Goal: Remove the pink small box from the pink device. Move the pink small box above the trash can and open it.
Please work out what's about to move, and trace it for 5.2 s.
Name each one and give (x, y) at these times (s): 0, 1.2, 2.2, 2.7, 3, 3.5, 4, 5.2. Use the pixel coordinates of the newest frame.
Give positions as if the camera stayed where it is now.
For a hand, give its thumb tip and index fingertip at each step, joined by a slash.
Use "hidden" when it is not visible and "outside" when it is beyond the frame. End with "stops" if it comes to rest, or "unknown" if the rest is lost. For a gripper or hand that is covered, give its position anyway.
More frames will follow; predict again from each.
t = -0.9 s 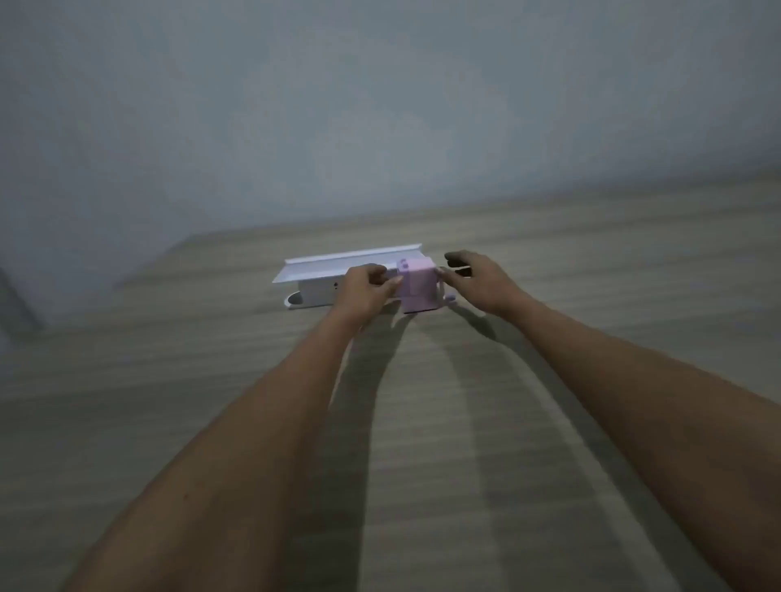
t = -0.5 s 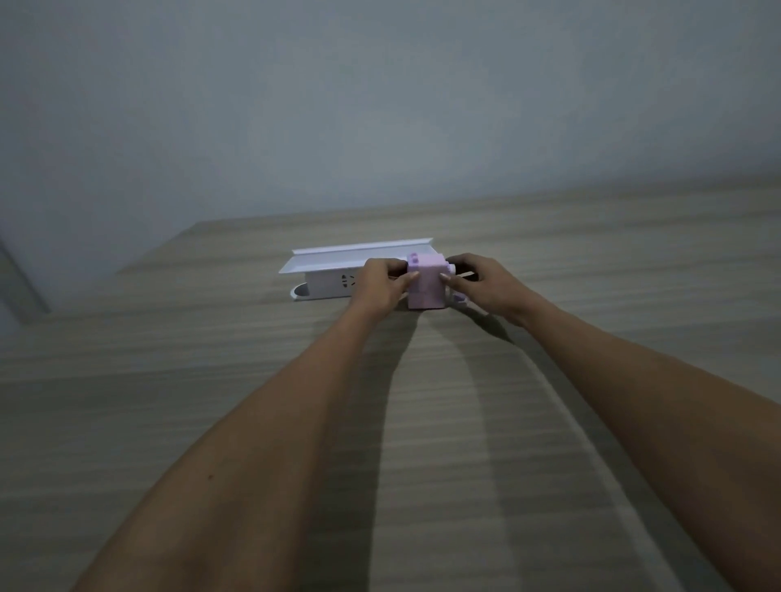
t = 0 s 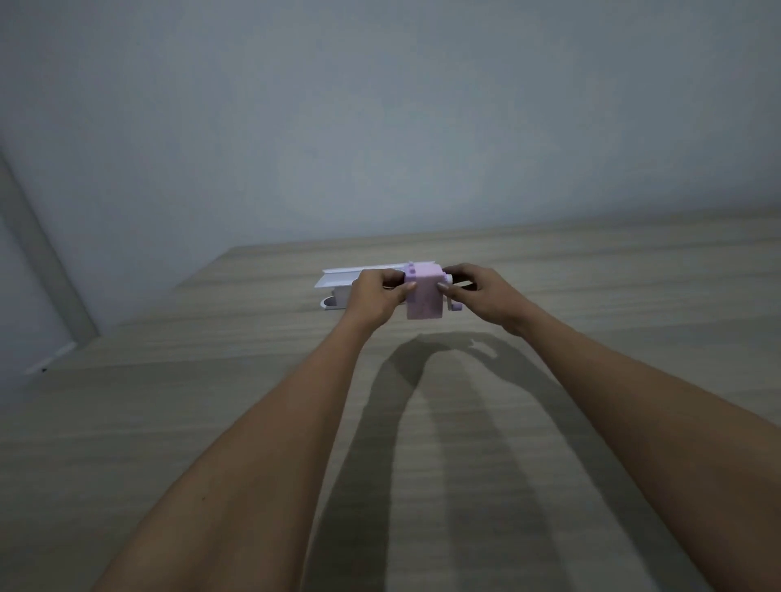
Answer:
pink pencil sharpener device: (425, 290) (434, 376) stops
small translucent pink box: hidden hidden (384, 340) (554, 337) outside outside outside outside
left hand: (411, 287)/(410, 283) (422, 411)/(411, 364) (373, 366)/(354, 323) (539, 371)/(506, 305) outside/(712, 331) outside outside outside
right hand: (444, 287)/(442, 275) (448, 388)/(446, 352) (437, 354)/(441, 311) (585, 370)/(561, 323) outside outside outside outside

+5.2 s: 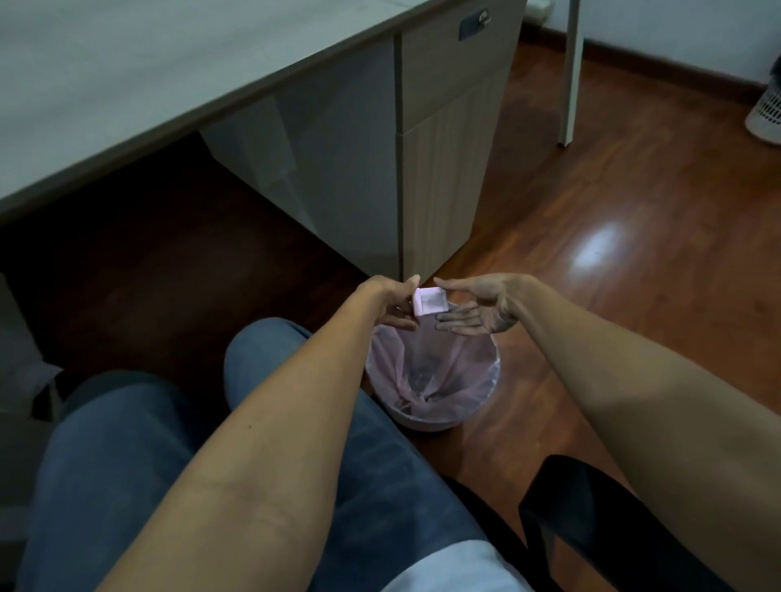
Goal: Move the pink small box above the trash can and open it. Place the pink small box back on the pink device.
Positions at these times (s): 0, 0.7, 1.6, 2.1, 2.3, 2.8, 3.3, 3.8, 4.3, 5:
small translucent pink box: (430, 302) (417, 235) outside outside outside outside outside outside hidden hidden
left hand: (418, 278)/(416, 307) (412, 258)/(403, 227) outside outside outside outside outside outside outside outside
right hand: (432, 282)/(440, 317) (437, 261)/(427, 233) outside outside outside outside outside outside outside outside

